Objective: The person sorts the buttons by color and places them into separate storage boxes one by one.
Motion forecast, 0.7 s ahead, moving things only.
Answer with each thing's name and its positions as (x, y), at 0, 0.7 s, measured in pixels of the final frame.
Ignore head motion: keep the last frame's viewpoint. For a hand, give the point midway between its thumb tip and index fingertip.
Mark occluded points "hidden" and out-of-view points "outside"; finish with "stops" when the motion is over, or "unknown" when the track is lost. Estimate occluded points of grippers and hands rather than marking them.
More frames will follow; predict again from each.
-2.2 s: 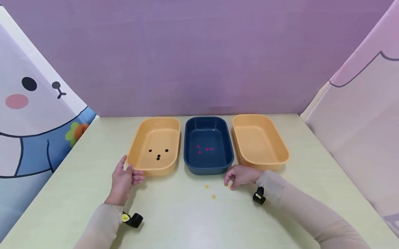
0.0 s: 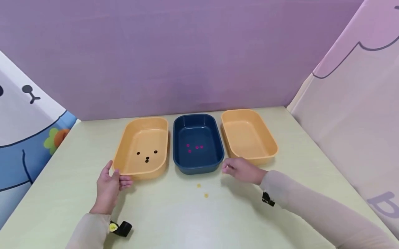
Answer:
right hand: (222, 172) (242, 136)

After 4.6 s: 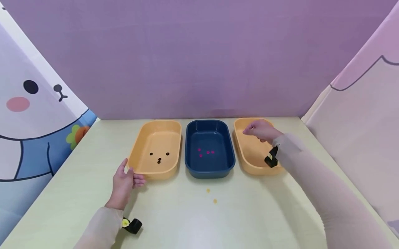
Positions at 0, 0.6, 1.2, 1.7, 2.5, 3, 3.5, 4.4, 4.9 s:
right hand: (244, 133) (225, 163) (217, 193) (216, 201) (214, 204) (215, 205) (215, 204) (216, 204) (218, 198)

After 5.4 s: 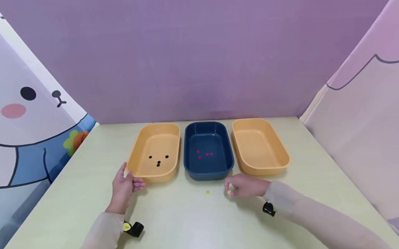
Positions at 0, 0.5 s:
small yellow button: (229, 192) (245, 186)
right hand: (227, 195) (243, 188)

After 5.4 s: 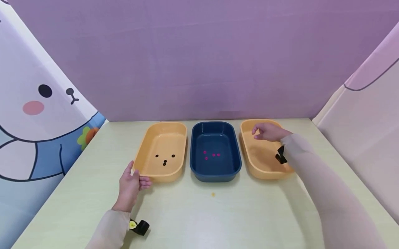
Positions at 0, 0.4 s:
right hand: (252, 137) (241, 141)

